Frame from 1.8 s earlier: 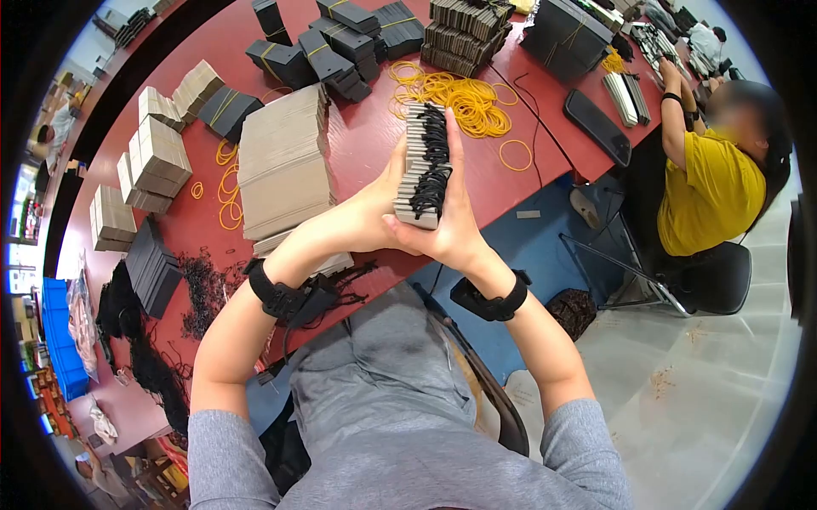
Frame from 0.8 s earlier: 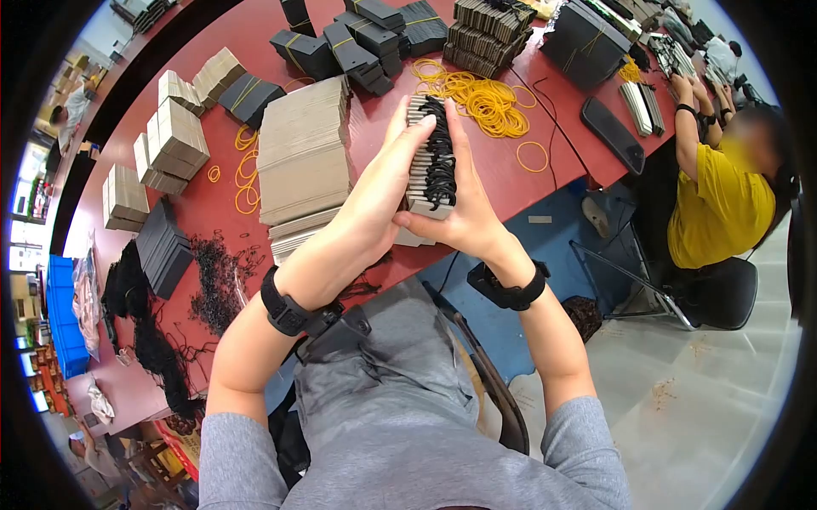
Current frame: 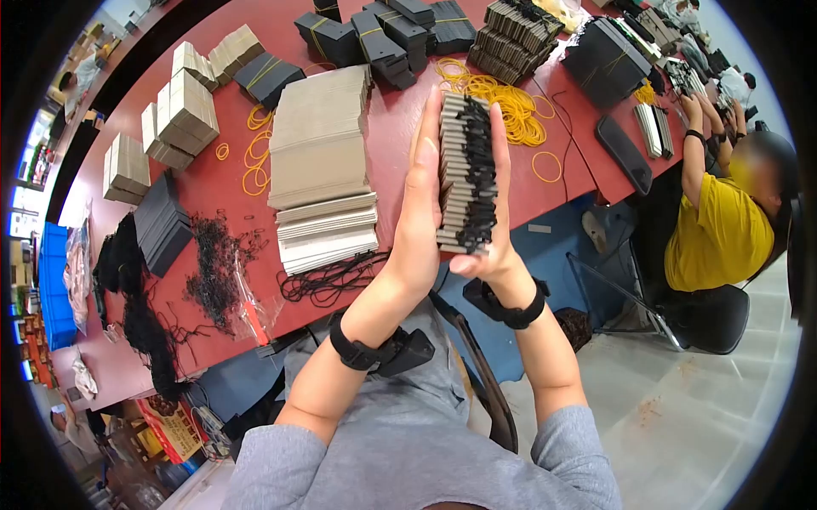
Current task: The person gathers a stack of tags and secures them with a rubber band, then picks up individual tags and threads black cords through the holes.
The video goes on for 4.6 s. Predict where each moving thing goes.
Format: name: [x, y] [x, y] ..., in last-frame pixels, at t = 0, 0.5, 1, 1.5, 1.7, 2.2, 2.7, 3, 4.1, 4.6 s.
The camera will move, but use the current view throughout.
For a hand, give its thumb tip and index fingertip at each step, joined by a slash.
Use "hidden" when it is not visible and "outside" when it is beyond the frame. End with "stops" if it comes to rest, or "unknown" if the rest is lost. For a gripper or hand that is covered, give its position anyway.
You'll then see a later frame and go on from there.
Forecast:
stack of tags with black cords: [466, 175] [451, 174] [455, 181] stops
yellow rubber band: [546, 167] [546, 167] [546, 167] [546, 167] [546, 167] [523, 169] [527, 199] [523, 219] [492, 196] [485, 207]
left hand: [410, 134]/[429, 106] [461, 254]/[408, 127] [488, 251]/[425, 132] [485, 253]/[427, 136] [486, 250]/[427, 139] [486, 250]/[427, 142] [487, 250]/[425, 143] [487, 248]/[424, 144] [485, 250]/[427, 141] [478, 238]/[431, 136]
right hand: [447, 270]/[488, 114] [435, 242]/[473, 134] [452, 249]/[461, 164] [459, 258]/[473, 170] [544, 185]/[553, 162] [530, 174]/[526, 177] [538, 188]/[533, 167] [484, 257]/[526, 216] [452, 250]/[412, 133] [440, 243]/[407, 148]

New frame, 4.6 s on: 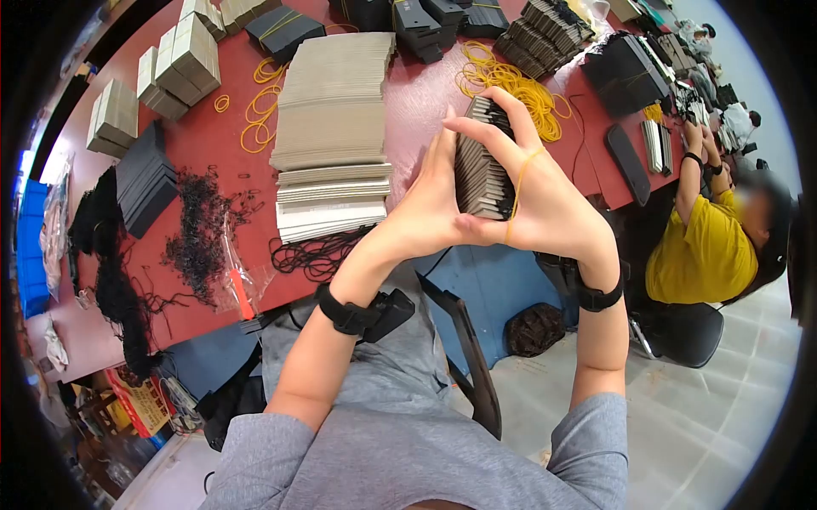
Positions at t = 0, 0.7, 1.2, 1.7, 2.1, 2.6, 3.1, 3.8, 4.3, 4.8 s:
stack of tags with black cords: [484, 163] [489, 151] [484, 152] [490, 105] [490, 156] [482, 151] [486, 149] [484, 152] [491, 155] [490, 157]
yellow rubber band: [517, 194] [536, 189] [531, 188] [526, 192] [522, 195] [461, 169] hidden hidden hidden hidden
left hand: [496, 224]/[462, 114] [495, 215]/[465, 103] [479, 224]/[455, 108] [529, 196]/[530, 186] [453, 213]/[431, 220] [467, 57]/[466, 67] [446, 225]/[427, 114] [501, 219]/[456, 95] [507, 222]/[471, 96] [496, 216]/[471, 98]
right hand: [465, 225]/[451, 121] [464, 217]/[459, 111] [462, 206]/[461, 112] [468, 204]/[463, 124] [464, 205]/[472, 112] [456, 211]/[455, 124] [460, 207]/[459, 117] [468, 221]/[495, 81] [498, 223]/[513, 90] [490, 243]/[517, 99]

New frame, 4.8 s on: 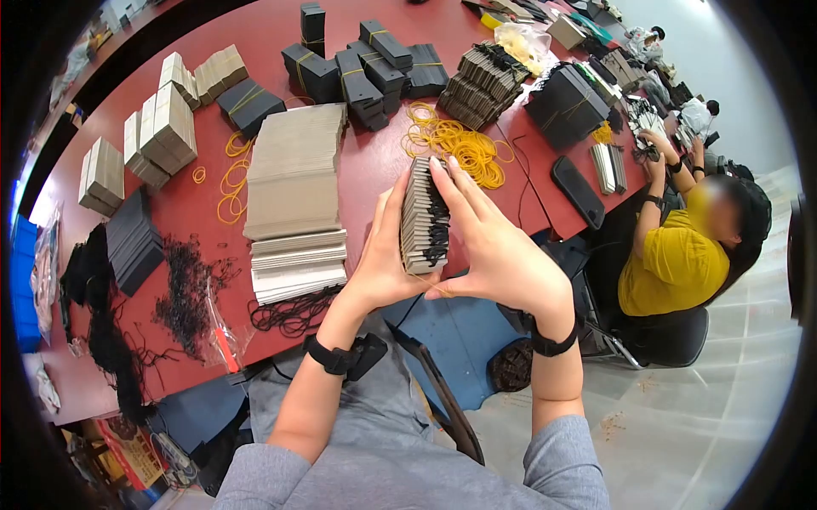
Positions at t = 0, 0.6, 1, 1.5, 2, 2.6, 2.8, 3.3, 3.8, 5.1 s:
stack of tags with black cords: [424, 218] [417, 217] [417, 214] [415, 218] [410, 218] [412, 217] [410, 208] [420, 204] [392, 183] [401, 213]
yellow rubber band: hidden [408, 287] [432, 285] [423, 293] [474, 260] [478, 261] [474, 249] [438, 180] hidden [386, 222]
left hand: [439, 268]/[405, 167] [443, 275]/[402, 169] [440, 270]/[400, 169] [439, 276]/[395, 176] [428, 275]/[394, 175] [433, 272]/[397, 177] [432, 256]/[381, 169] [457, 248]/[393, 161] [440, 224]/[374, 174] [358, 156]/[363, 177]
right hand: [431, 293]/[439, 165] [415, 301]/[414, 192] [426, 299]/[441, 190] [444, 340]/[463, 309] [482, 285]/[507, 295] [584, 310]/[534, 225] [586, 295]/[537, 205] [419, 258]/[423, 152] [386, 205]/[381, 154] [398, 214]/[398, 165]

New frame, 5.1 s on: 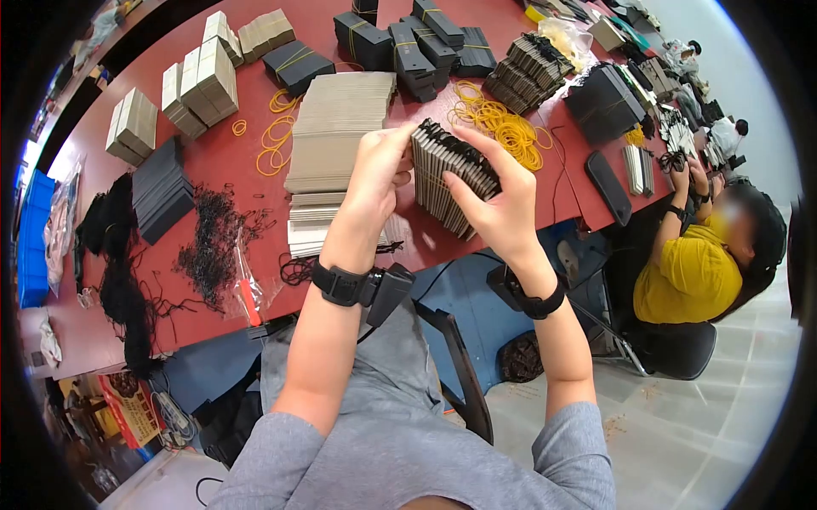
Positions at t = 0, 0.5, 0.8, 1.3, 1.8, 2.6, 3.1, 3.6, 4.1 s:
stack of tags with black cords: [452, 176] [462, 178] [459, 165] [443, 175] [482, 211] [474, 207] [471, 205] [499, 178] [549, 42]
yellow rubber band: [437, 184] [446, 187] [453, 196] [466, 211] [478, 225] [463, 222] [459, 221] [500, 181] hidden
left hand: [413, 119]/[416, 139] [410, 123]/[416, 126] [506, 200]/[430, 120] [455, 205]/[438, 166] [469, 220]/[463, 187] [437, 215]/[422, 182] [448, 224]/[432, 185] [484, 226]/[431, 152] [395, 254]/[401, 214]
right hand: [450, 176]/[457, 128] [459, 196]/[490, 161] [442, 208]/[480, 164] [466, 234]/[499, 183] [487, 219]/[496, 197] [483, 216]/[485, 192] [471, 225]/[481, 194] [523, 215]/[530, 172] [564, 49]/[573, 63]

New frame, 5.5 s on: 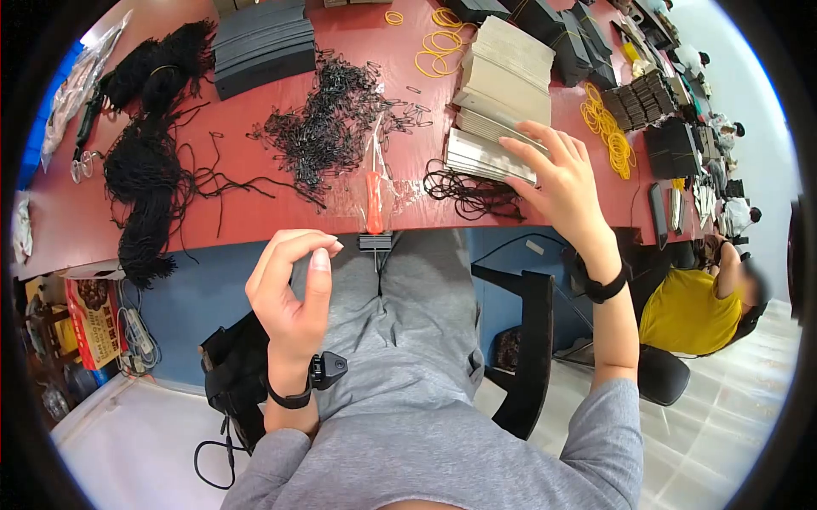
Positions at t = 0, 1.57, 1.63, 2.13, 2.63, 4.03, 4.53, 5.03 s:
right hand: [516, 175]/[511, 148] [516, 159]/[504, 136] [516, 159]/[504, 138] [524, 147]/[521, 129] [528, 168]/[520, 148] [525, 162]/[526, 152] [534, 152]/[530, 142] [524, 161]/[525, 151]

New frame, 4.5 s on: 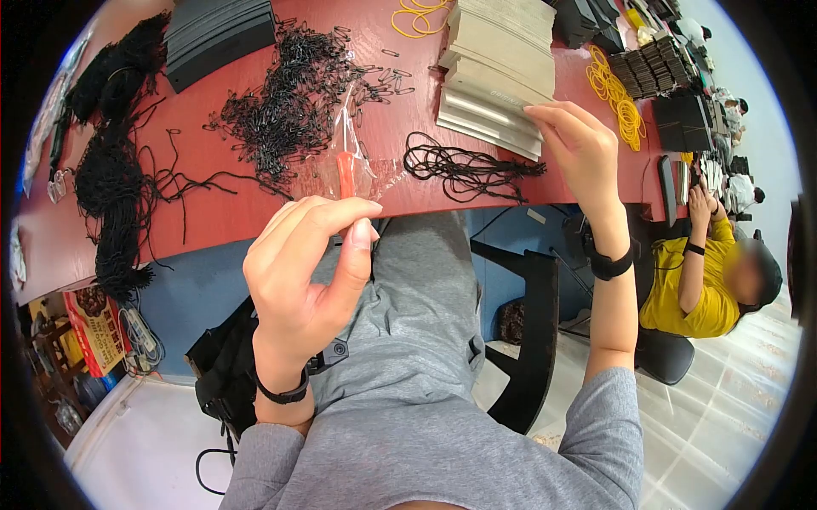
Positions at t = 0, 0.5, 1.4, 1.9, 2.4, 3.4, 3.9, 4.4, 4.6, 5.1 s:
row of beige tags: [498, 71] [497, 71] [498, 74] [497, 73] [498, 75] [504, 45] [508, 39] [511, 26] [507, 34] [505, 43]
right hand: [538, 120]/[532, 109] [526, 131]/[526, 119] [541, 120]/[533, 110] [512, 150]/[520, 132] [540, 116]/[546, 112] [522, 130]/[538, 108] [516, 112]/[532, 59] [517, 96]/[533, 47] [519, 105]/[536, 55] [519, 113]/[529, 59]

